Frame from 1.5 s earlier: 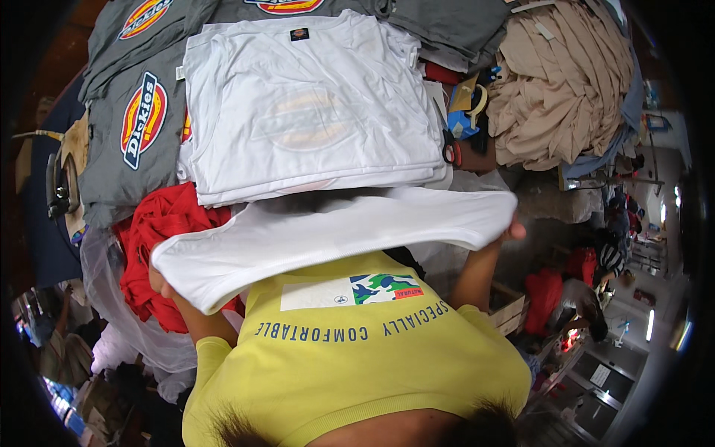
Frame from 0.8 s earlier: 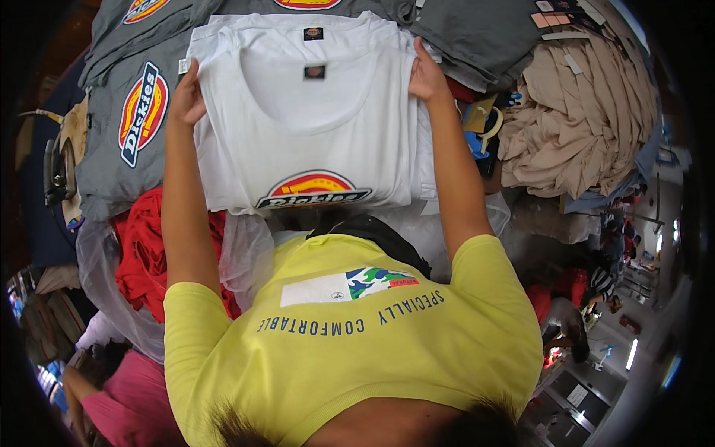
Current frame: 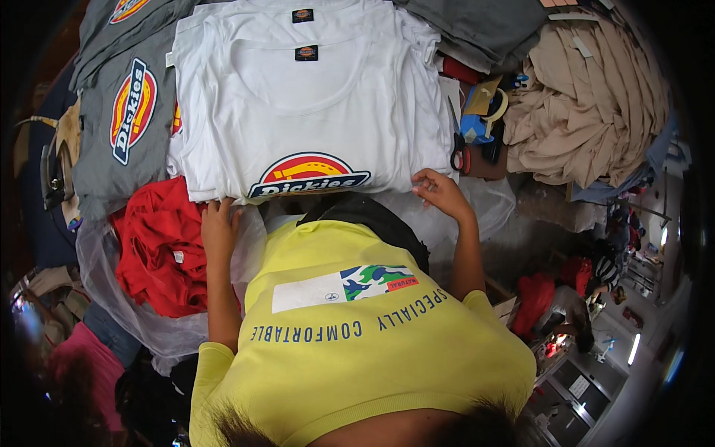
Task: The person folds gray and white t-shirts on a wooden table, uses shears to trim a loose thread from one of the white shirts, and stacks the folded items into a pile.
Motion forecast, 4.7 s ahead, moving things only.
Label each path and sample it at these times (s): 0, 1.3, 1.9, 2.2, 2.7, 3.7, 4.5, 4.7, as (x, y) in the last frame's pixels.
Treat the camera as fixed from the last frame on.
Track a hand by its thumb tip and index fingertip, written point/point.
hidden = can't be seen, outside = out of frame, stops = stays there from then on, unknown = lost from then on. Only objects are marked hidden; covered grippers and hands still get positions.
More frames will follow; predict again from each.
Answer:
white Dickies tank top: (308, 156) (300, 157) (318, 168) (311, 164) (309, 167) (309, 155) stops
left hand: (239, 211)/(230, 201) (181, 210)/(182, 210) (191, 206)/(183, 205) (209, 100)/(204, 94) (173, 125)/(195, 111) (202, 102)/(191, 92) (231, 54)/(229, 48) (226, 54)/(222, 56)
right hand: (414, 193)/(413, 179) (400, 193)/(405, 183) (444, 185)/(447, 183) (416, 93)/(409, 90) (443, 92)/(427, 84) (423, 66)/(430, 56) (377, 47)/(380, 36) (376, 43)/(378, 44)

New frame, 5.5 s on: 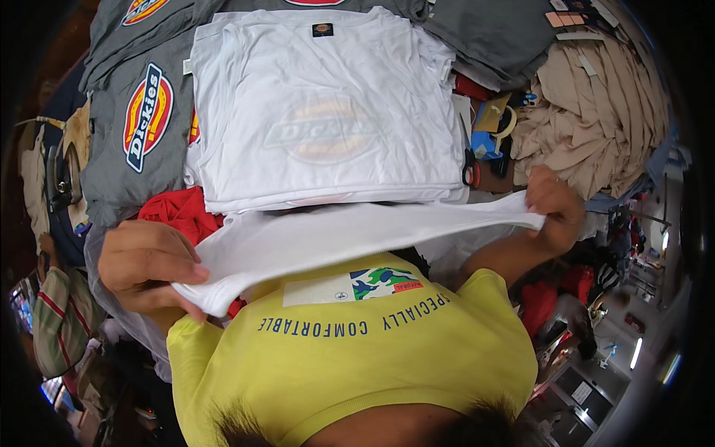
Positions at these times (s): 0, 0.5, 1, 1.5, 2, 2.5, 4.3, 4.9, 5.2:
white Dickies tank top: (341, 235) (335, 169) (332, 169) (344, 168) (332, 155) (334, 153) (333, 171) (336, 181) (335, 180)
left hand: (183, 291)/(188, 249) (253, 70)/(255, 58) unknown
right hand: (530, 210)/(529, 199) (388, 61)/(394, 55) (381, 38)/(388, 36) (378, 45)/(388, 42) (386, 35)/(394, 35) (384, 39)/(394, 30) (449, 208)/(450, 206) (454, 198)/(457, 198) (431, 87)/(432, 82)

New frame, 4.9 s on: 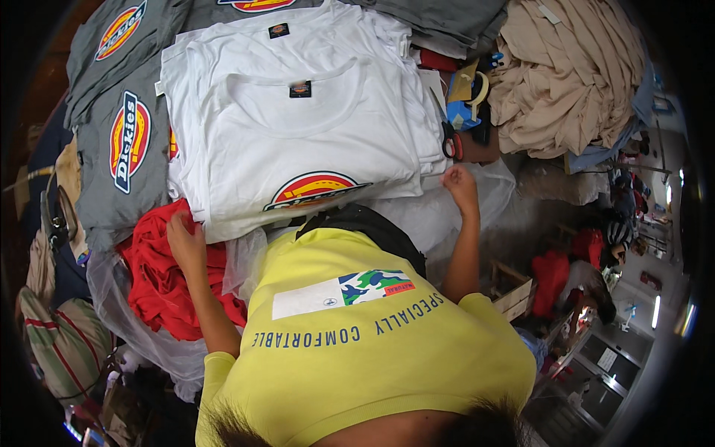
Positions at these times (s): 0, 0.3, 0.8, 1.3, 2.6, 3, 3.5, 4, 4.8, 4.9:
white Dickies tank top: (315, 174) (312, 173) (312, 172) (313, 168) (318, 166) (311, 166) (316, 168) (311, 156) stops
left hand: (196, 220)/(184, 211) (207, 94)/(203, 83) (221, 68)/(212, 69) (231, 77)/(226, 68) (354, 144)/(360, 118) (232, 65)/(224, 64) (222, 69)/(214, 73) (207, 57)/(205, 61) (290, 70)/(285, 67) (291, 69)/(286, 68)
right hand: (440, 173)/(444, 173) (392, 64)/(393, 60) (364, 58)/(365, 54) (354, 55)/(359, 51) (345, 39)/(349, 36) (248, 189)/(233, 152) (299, 93)/(299, 83) (352, 31)/(356, 26) (300, 87)/(303, 82) (299, 84)/(301, 81)

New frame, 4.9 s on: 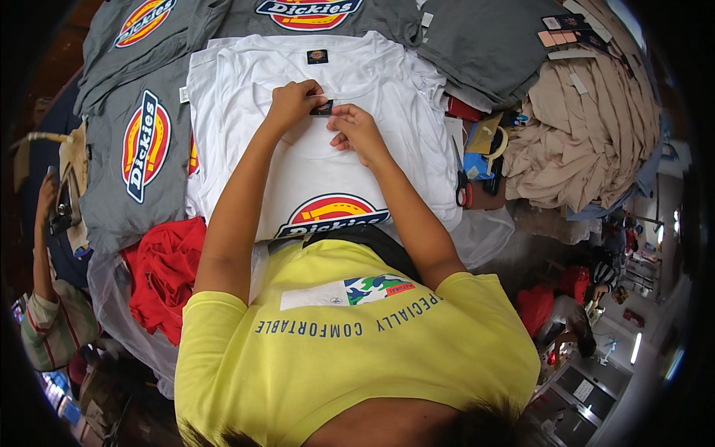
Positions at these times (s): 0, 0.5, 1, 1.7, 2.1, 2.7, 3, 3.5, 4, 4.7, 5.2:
left hand: (324, 100)/(318, 97) (319, 95)/(318, 95) (318, 99)/(319, 87) (315, 101)/(316, 97) (310, 106)/(309, 101) (307, 103)/(308, 102) (304, 104)/(310, 102) (309, 100)/(311, 100) (317, 101)/(316, 103) (316, 116)/(314, 87) (323, 129)/(318, 120)
right hand: (331, 119)/(332, 114) (326, 113)/(332, 109) (324, 117)/(332, 110) (326, 110)/(327, 112) (326, 112)/(327, 118) (317, 111)/(316, 121) (323, 117)/(323, 128) (352, 98)/(350, 96) (324, 100)/(329, 98) (328, 95)/(331, 94) (317, 97)/(323, 94)

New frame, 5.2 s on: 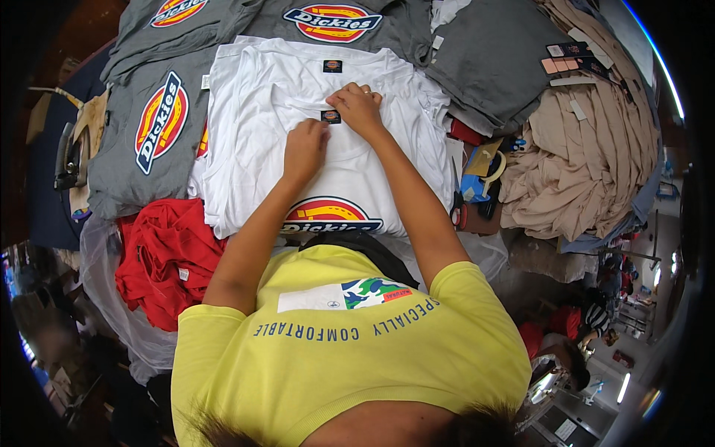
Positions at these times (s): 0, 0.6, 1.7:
left hand: (329, 134)/(326, 125) (331, 119)/(318, 120) (329, 119)/(319, 116)

